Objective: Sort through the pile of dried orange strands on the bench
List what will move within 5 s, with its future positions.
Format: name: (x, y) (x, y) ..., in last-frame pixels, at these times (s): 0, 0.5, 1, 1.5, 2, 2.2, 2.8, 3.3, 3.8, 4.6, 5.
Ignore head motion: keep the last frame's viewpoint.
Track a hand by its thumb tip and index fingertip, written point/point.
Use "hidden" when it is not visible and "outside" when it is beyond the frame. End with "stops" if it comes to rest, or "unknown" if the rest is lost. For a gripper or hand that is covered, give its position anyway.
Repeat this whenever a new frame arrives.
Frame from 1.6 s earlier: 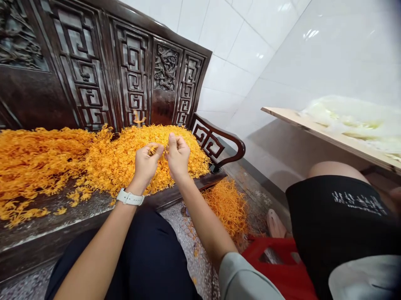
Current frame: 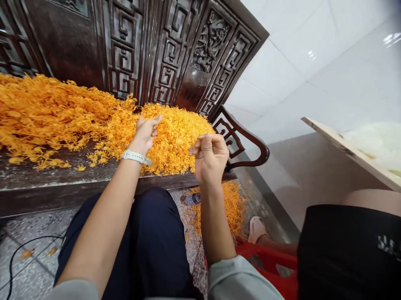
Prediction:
orange flower sprig: (155, 127) (167, 130) (175, 135) (164, 133) (161, 133) (159, 130) (153, 124) (131, 107) (148, 115) (141, 115) (154, 121)
left hand: (162, 117)/(153, 111) (175, 116)/(174, 113) (174, 124)/(172, 128) (169, 124)/(165, 123) (164, 121)/(166, 115) (160, 114)/(166, 108) (141, 104)/(151, 102) (127, 107)/(132, 108) (145, 110)/(150, 110) (140, 111)/(143, 113) (148, 114)/(151, 115)
right hand: (207, 137)/(202, 142) (206, 123)/(201, 128) (176, 138)/(175, 144) (252, 184)/(251, 177) (201, 151)/(192, 152) (161, 154)/(165, 145) (169, 148)/(169, 153) (158, 239)/(161, 252) (176, 144)/(176, 141) (199, 148)/(186, 154) (169, 160)/(168, 166)

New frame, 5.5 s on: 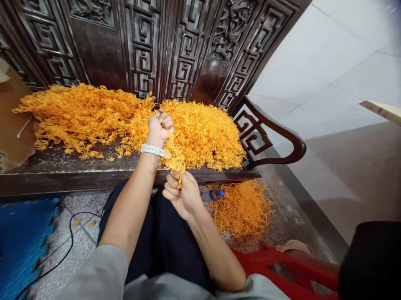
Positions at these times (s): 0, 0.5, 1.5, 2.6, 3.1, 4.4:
orange flower sprig: (172, 150) (148, 133) hidden (175, 136) (166, 136) (149, 121)
left hand: (163, 114)/(159, 114) (132, 108)/(128, 112) unknown
right hand: (173, 164)/(177, 179) outside/(151, 297) (190, 148)/(190, 153) (193, 135)/(184, 142) (180, 150)/(183, 153) (241, 137)/(226, 145)

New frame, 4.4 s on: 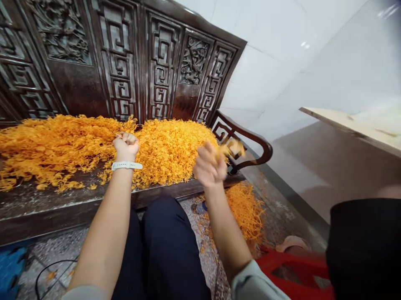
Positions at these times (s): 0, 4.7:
right hand: (210, 152)/(201, 159) (180, 196)/(181, 196)

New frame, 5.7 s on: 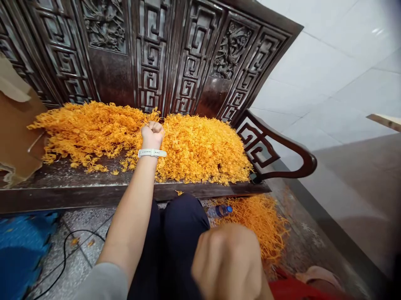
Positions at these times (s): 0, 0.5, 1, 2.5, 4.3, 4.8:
orange flower sprig: (159, 133) (170, 143) (160, 134) (179, 144) hidden hidden
small orange floret: (179, 193) (179, 193) (179, 193) (179, 193) (190, 193) (191, 190)
left hand: (152, 123)/(146, 129) (161, 128)/(158, 133) (149, 120)/(150, 123) (172, 118)/(176, 121) (184, 194)/(176, 190) (185, 189)/(183, 189)
right hand: outside/(213, 281) (168, 180)/(169, 181) (239, 218)/(219, 254) (210, 163)/(206, 162) (273, 222)/(272, 221) (254, 192)/(251, 190)

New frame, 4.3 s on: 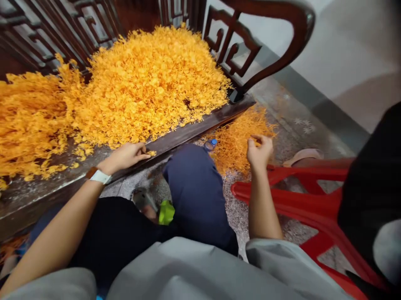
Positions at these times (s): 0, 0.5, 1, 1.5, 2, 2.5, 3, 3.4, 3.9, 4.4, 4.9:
small orange floret: (152, 153) (152, 150) (98, 126) (64, 120) (52, 95) (86, 136) (115, 120) (113, 129) hidden hidden hidden
left hand: (151, 155)/(145, 155) (151, 150)/(152, 150) (126, 126)/(128, 126) (105, 121)/(112, 124) (96, 113)/(103, 123) (156, 166)/(155, 173) (135, 128)/(136, 135) (130, 124)/(133, 136) (60, 123)/(56, 118) (64, 128)/(70, 128) (60, 134)/(56, 126)
right hand: (251, 138)/(251, 137) (205, 122)/(204, 120) (109, 123)/(135, 120) (94, 107)/(117, 117) (80, 98)/(104, 107) (120, 135)/(124, 137) (118, 121)/(126, 124) (133, 128)/(143, 132) (133, 141)/(135, 144) (74, 124)/(80, 127) (51, 112)/(52, 106)

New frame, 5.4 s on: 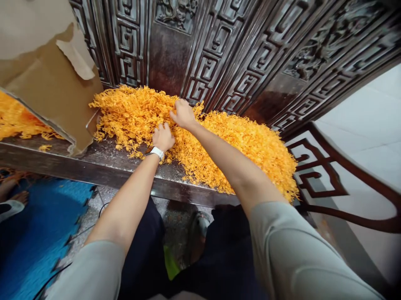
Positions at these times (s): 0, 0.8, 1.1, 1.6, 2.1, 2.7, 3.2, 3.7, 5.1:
long orange flower sprig: (174, 111) (191, 73) (203, 51) (281, 47) (250, 149) (241, 161) (243, 166) (212, 146) (219, 163)
left hand: (172, 135)/(167, 126) (171, 136)/(164, 130) (170, 136)/(164, 130) (180, 110)/(172, 103) (239, 151)/(230, 154) (211, 140)/(204, 141) (224, 164)/(216, 163) (209, 147)/(202, 149) (204, 160)/(202, 162)
right hand: (173, 108)/(175, 106) (200, 62)/(194, 75) (228, 21)/(229, 26) (328, 10)/(338, 13) (269, 138)/(278, 139) (296, 183)/(281, 177) (269, 168)/(266, 170) (325, 167)/(308, 172) (237, 171)/(233, 159)

